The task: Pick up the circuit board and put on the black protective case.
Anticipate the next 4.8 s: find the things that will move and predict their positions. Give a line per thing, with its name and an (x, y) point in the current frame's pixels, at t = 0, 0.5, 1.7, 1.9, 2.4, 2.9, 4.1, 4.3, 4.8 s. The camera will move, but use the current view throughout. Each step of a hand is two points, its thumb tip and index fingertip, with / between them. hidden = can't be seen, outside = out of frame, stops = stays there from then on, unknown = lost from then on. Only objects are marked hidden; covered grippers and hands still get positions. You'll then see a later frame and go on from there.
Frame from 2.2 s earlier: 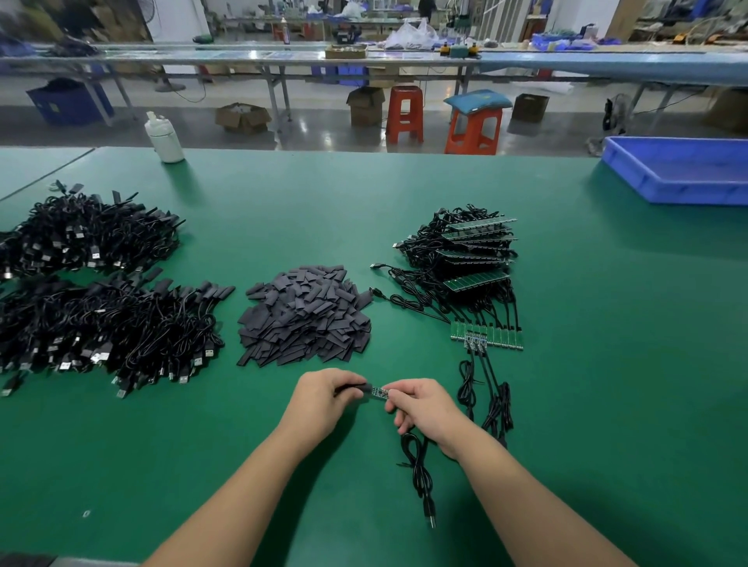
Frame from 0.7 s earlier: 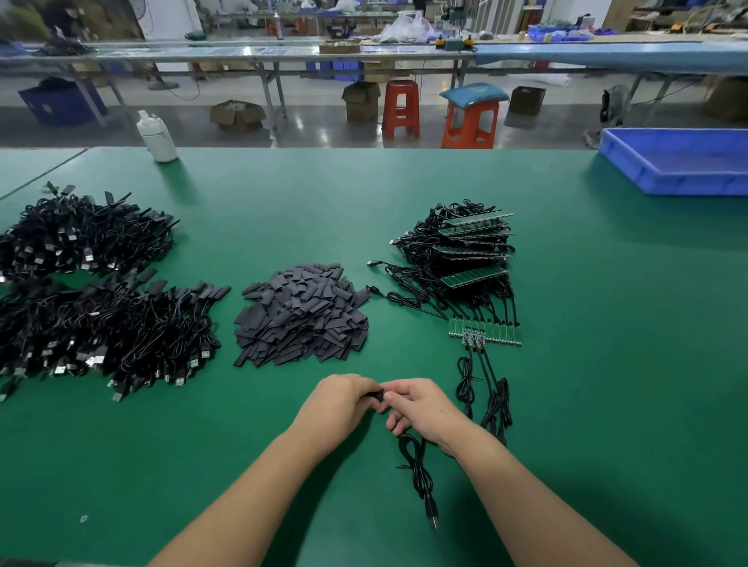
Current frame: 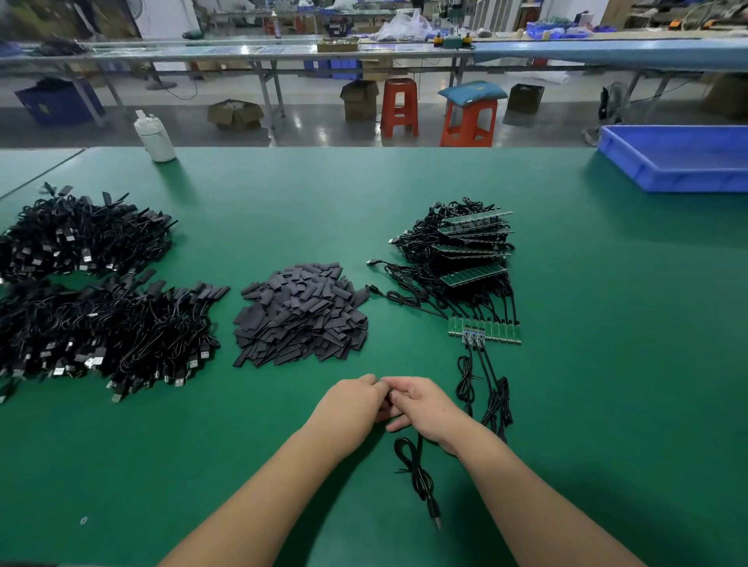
black USB cable with small circuit board: (415, 462) (413, 444) hidden hidden hidden hidden hidden hidden hidden
black protective sleeve: (385, 397) (391, 361) hidden hidden hidden hidden hidden hidden hidden
black USB cable with small circuit board: (465, 382) (465, 382) (469, 411) (463, 415) (424, 399) (425, 397) (404, 397) (400, 392) (389, 416)
black USB cable with small circuit board: (492, 403) (492, 403) (487, 435) (482, 436) (458, 425) (457, 432) (470, 390) (463, 386) (463, 386)
black USB cable with small circuit board: (504, 401) (504, 401) (502, 441) (498, 437) (469, 428) (468, 441) (481, 387) (475, 380) (475, 380)
left hand: (376, 401)/(384, 389) (361, 381)/(363, 364) (184, 334)/(171, 311) (281, 340)/(286, 328) (401, 339)/(403, 350) (406, 336)/(405, 351) (375, 350)/(379, 354) (364, 350)/(370, 357) (347, 352)/(351, 362)
right hand: (393, 396)/(375, 385) (395, 377)/(383, 368) (454, 366)/(472, 346) (440, 371)/(454, 350) (409, 342)/(408, 345) (417, 338)/(413, 339) (486, 313)/(497, 290) (464, 323)/(477, 290) (361, 381)/(357, 377)

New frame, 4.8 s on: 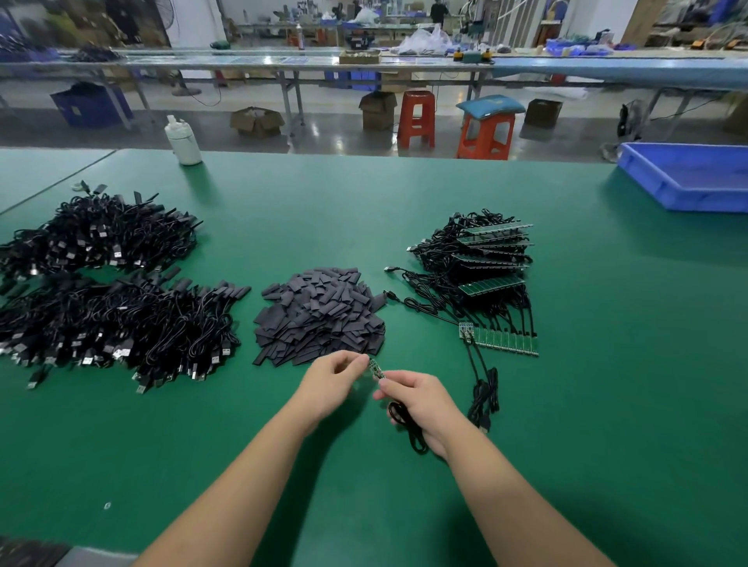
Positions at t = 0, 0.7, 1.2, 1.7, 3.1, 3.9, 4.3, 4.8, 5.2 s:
black USB cable with small circuit board: (407, 421) (409, 442) (426, 450) (429, 452) (431, 452) (432, 455) (430, 453) (430, 454) (425, 450)
black protective sleeve: hidden hidden (355, 400) (381, 401) (371, 396) (385, 405) (390, 405) (398, 404) (389, 399)
left hand: (366, 356)/(369, 365) (299, 353)/(295, 356) (344, 390)/(357, 385) (368, 402)/(382, 400) (371, 399)/(375, 385) (386, 403)/(392, 396) (388, 405)/(396, 402) (379, 407)/(392, 390) (372, 402)/(382, 391)
right hand: (379, 385)/(375, 381) (393, 395)/(391, 384) (393, 405)/(383, 393) (393, 401)/(392, 396) (397, 397)/(386, 391) (396, 405)/(384, 399) (403, 404)/(390, 388) (403, 403)/(383, 390) (397, 400)/(384, 408)

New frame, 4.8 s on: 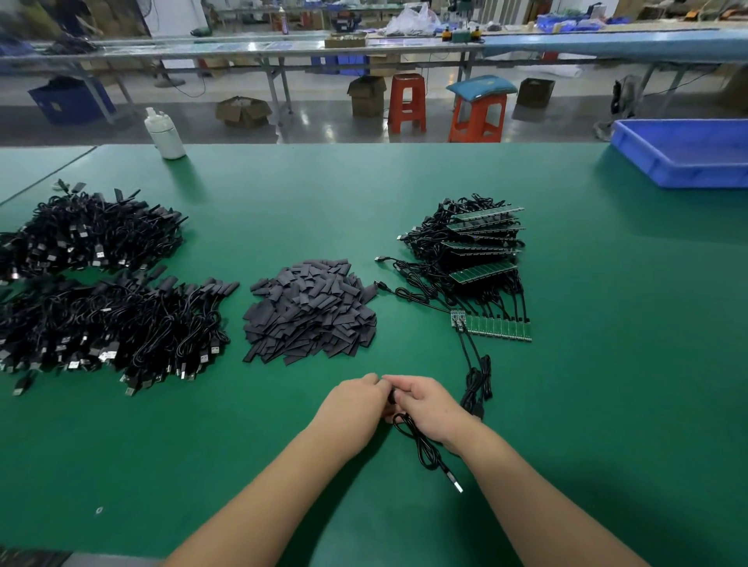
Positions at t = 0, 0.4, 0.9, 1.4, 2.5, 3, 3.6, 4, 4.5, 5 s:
black USB cable with small circuit board: (424, 444) (418, 441) (420, 441) (397, 378) hidden hidden hidden hidden hidden hidden
black protective sleeve: (390, 395) (382, 391) (396, 355) (412, 317) hidden hidden hidden hidden hidden hidden
black USB cable with small circuit board: (473, 382) (473, 382) (473, 382) hidden (445, 414) (444, 413) (441, 413) (439, 415) (443, 416) (437, 412)
black USB cable with small circuit board: (486, 378) (486, 378) (486, 378) (486, 378) (465, 413) (460, 420) (457, 417) (458, 417) (460, 424) (465, 396)
left hand: (371, 400)/(385, 381) (364, 395)/(374, 383) (368, 398)/(376, 386) (397, 392)/(402, 392) (367, 338)/(366, 335) (414, 344)/(415, 360) (417, 337)/(405, 357) (418, 341)/(398, 362) (422, 343)/(402, 365) (391, 336)/(386, 359)
right hand: (396, 394)/(375, 382) (390, 391)/(376, 400) (392, 390)/(381, 405) (407, 336)/(397, 334) (440, 358)/(432, 339) (424, 352)/(420, 338) (425, 343)/(422, 338) (429, 343)/(423, 333) (431, 346)/(427, 335) (475, 322)/(475, 305)

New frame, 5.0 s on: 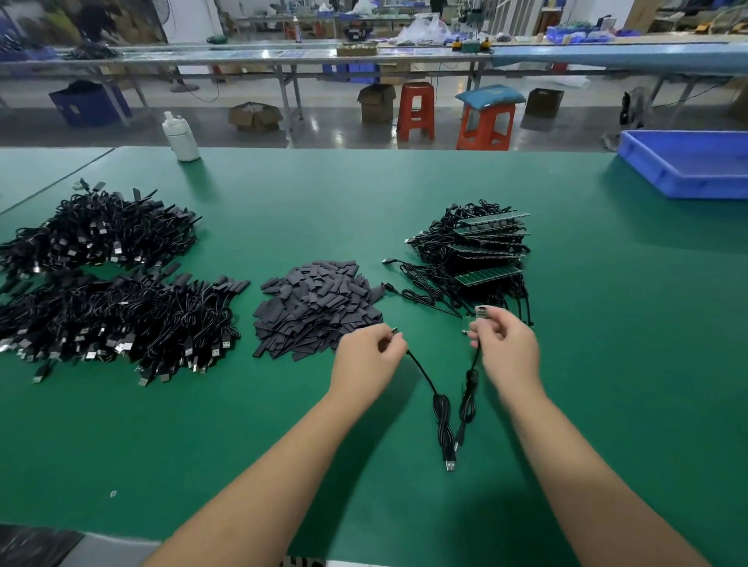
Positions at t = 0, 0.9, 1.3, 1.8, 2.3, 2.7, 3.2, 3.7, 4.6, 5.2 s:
black USB cable with small circuit board: (441, 408) (417, 437) (436, 444) (437, 453) (437, 454) (437, 453) (438, 453) (437, 454) (437, 455) (434, 447)
black protective sleeve: hidden hidden hidden (264, 347) (379, 388) (376, 387) (375, 386) (377, 390) (388, 390) (388, 382)
black USB cable with small circuit board: (469, 395) (485, 399) stops
left hand: (397, 334)/(392, 356) (376, 352)/(380, 350) (295, 342)/(282, 331) (251, 350)/(254, 352) (377, 390)/(378, 372) (375, 397)/(372, 382) (371, 394)/(371, 381) (371, 398)/(374, 379) (384, 387)/(388, 383) (383, 377)/(389, 372)
right hand: (480, 323)/(480, 307) (389, 366)/(384, 362) (403, 376)/(399, 376) (398, 388)/(389, 377) (400, 387)/(387, 382) (406, 382)/(390, 382) (403, 384)/(387, 385) (403, 385)/(388, 389) (402, 386)/(388, 384) (397, 381)/(387, 389)

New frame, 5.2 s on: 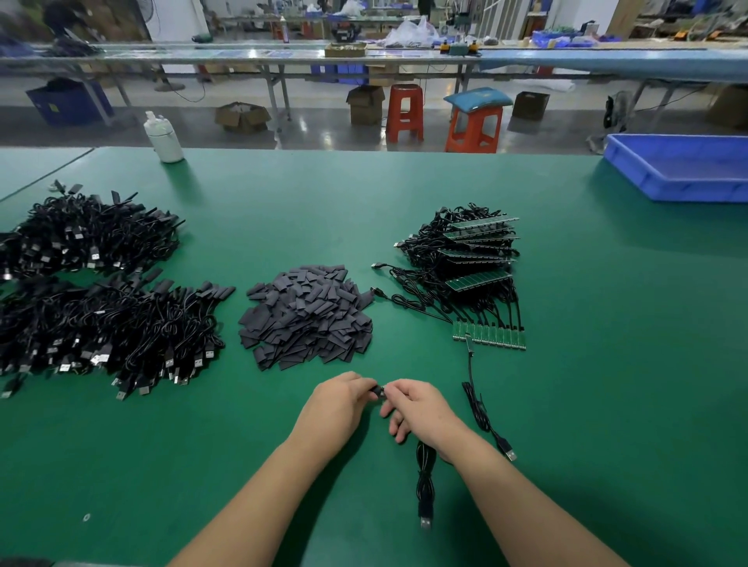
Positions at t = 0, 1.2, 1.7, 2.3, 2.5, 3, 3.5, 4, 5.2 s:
black protective sleeve: (378, 392) (398, 355) hidden hidden hidden hidden hidden hidden hidden
black USB cable with small circuit board: (477, 407) (477, 407) (469, 398) (459, 388) (449, 390) (465, 419) (461, 418) (459, 421) (457, 430)
black protective sleeve: hidden hidden hidden hidden hidden (265, 354) (337, 394) (351, 410) (371, 402)
left hand: (372, 386)/(379, 381) (377, 387)/(374, 364) (323, 365)/(328, 357) (187, 338)/(177, 326) (253, 348)/(253, 337) (265, 359)/(264, 347) (326, 386)/(339, 382) (351, 407)/(356, 394) (372, 405)/(374, 392)
right hand: (387, 390)/(377, 398) (406, 370)/(391, 374) (422, 351)/(428, 336) (466, 397)/(460, 354) (433, 384)/(441, 366) (419, 385)/(412, 385) (409, 384)/(395, 385) (400, 394)/(392, 407) (392, 402)/(382, 398)

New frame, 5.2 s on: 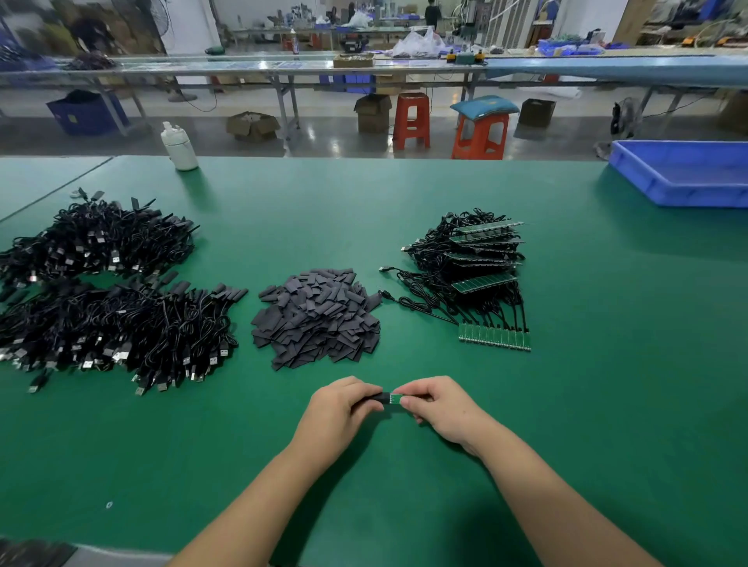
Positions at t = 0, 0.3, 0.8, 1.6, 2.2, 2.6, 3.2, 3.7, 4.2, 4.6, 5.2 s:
black USB cable with small circuit board: (462, 426) (461, 428) (454, 424) (451, 422) (449, 423) (413, 391) hidden hidden hidden hidden hidden
black protective sleeve: (379, 399) (387, 403) (390, 409) (396, 411) (411, 356) (421, 317) hidden hidden hidden hidden hidden
left hand: (380, 401)/(382, 389) (391, 405)/(395, 395) (391, 407)/(394, 396) (390, 412)/(389, 408) (381, 410)/(391, 394) (401, 390)/(410, 381) (276, 328)/(278, 322) (183, 331)/(179, 309) (362, 370)/(356, 349) (368, 372)/(358, 346) (367, 373)/(353, 350)
right hand: (399, 400)/(390, 395) (399, 406)/(387, 402) (401, 407)/(402, 423) (410, 404)/(395, 393) (408, 401)/(394, 409) (417, 334)/(404, 328) (444, 379)/(454, 352) (445, 377)/(459, 352) (445, 378)/(459, 351) (467, 344)/(484, 318) (481, 344)/(485, 324)

